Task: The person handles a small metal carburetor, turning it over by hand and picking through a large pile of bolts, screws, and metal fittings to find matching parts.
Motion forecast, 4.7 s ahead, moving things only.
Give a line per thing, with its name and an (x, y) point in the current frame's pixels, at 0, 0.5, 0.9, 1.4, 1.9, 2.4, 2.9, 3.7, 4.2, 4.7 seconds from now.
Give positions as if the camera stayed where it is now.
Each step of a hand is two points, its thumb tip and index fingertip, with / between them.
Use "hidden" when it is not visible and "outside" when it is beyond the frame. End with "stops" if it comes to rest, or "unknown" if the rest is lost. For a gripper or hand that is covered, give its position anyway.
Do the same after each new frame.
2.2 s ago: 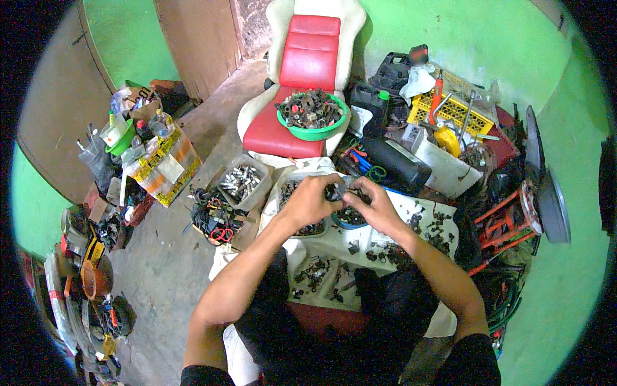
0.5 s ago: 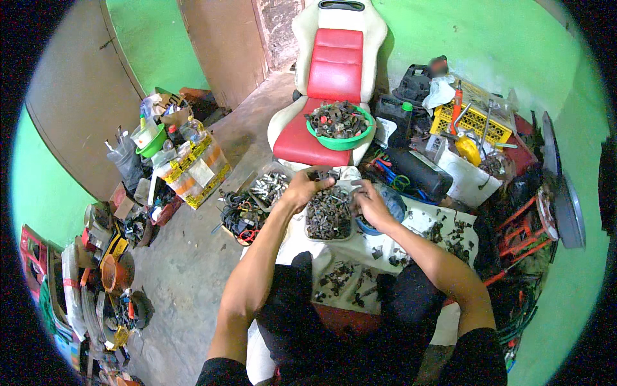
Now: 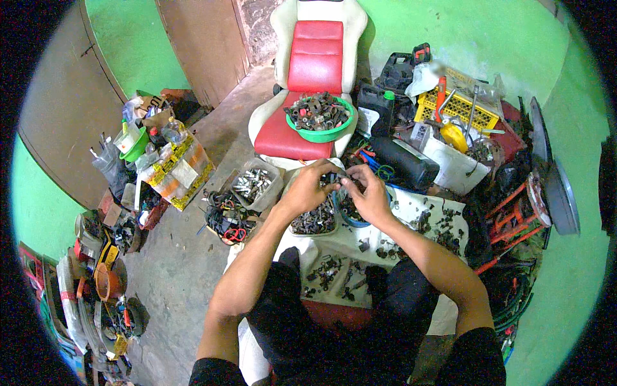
small bunch of dark metal parts: (331, 179) (316, 174) (321, 172) (325, 175) (304, 177) (299, 178) (317, 183) (295, 173) (361, 200) (398, 224)
left hand: (339, 188)/(339, 175) (328, 174)/(327, 170) (331, 174)/(330, 166) (325, 165)/(331, 163) (304, 161)/(312, 166) (298, 161)/(308, 169) (319, 171)/(326, 171) (300, 181)/(291, 169) (366, 212)/(364, 199) (407, 234)/(402, 225)
right hand: (344, 181)/(350, 174) (363, 172)/(355, 172) (339, 182)/(339, 186) (337, 185)/(341, 182) (340, 208)/(336, 211) (330, 201)/(326, 192) (331, 184)/(332, 176) (329, 191)/(330, 197) (402, 207)/(400, 204) (435, 243)/(433, 232)

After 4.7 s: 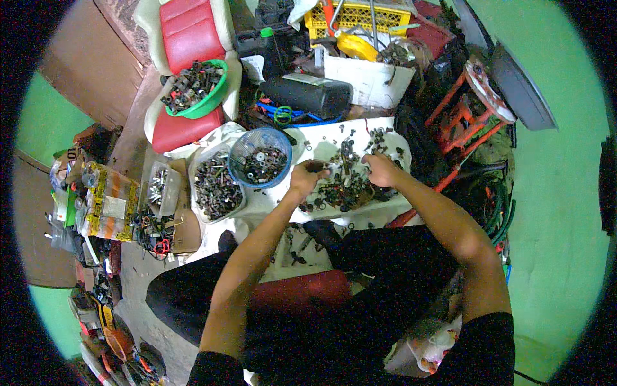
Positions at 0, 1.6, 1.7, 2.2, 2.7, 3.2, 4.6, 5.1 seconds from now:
large handful of bolts and metal fittings: (342, 189) (343, 188) (344, 188) (336, 179) (348, 185) (345, 184) (333, 185) (328, 177)
left hand: (329, 176)/(322, 167) (332, 201)/(326, 183) (333, 201)/(327, 183) (333, 200)/(326, 182) (349, 201)/(334, 174) (333, 191)/(319, 176) (326, 191)/(321, 180) (313, 186)/(310, 176)
right hand: (369, 174)/(364, 162) (360, 203)/(359, 182) (361, 202)/(360, 182) (344, 185)/(337, 168) (383, 181)/(367, 160) (382, 202)/(370, 170) (347, 196)/(329, 179) (342, 182)/(333, 163)

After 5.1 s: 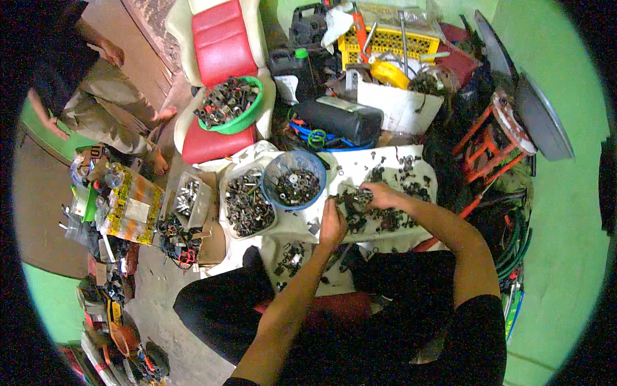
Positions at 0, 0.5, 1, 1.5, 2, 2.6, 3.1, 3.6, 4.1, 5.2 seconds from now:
large handful of bolts and metal fittings: (354, 203) (366, 173) (367, 141) (298, 163) (261, 174) (232, 179) (207, 186) (198, 186) (199, 194) (219, 188)
left hand: (339, 211)/(336, 201) (341, 184)/(332, 182) (342, 186)/(334, 181) (272, 143)/(304, 137) (244, 159)/(267, 147) (214, 164)/(235, 150) (192, 170)/(206, 155) (177, 173)/(184, 154) (178, 179)/(196, 163) (196, 160)/(215, 156)
right hand: (366, 207)/(358, 188) (364, 167)/(360, 156) (387, 117)/(361, 126) (303, 144)/(295, 135) (266, 168)/(264, 146) (249, 170)/(245, 150) (219, 210)/(218, 182) (216, 180)/(215, 169) (220, 191)/(219, 181) (242, 165)/(238, 152)

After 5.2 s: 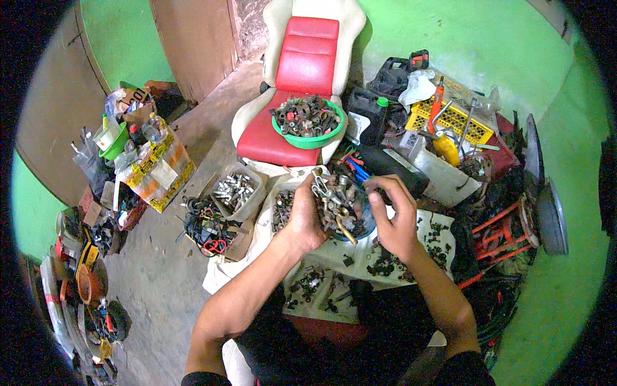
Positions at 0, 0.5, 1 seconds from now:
right hand: (372, 195)/(371, 182) (357, 208)/(353, 181) (354, 205)/(360, 192)

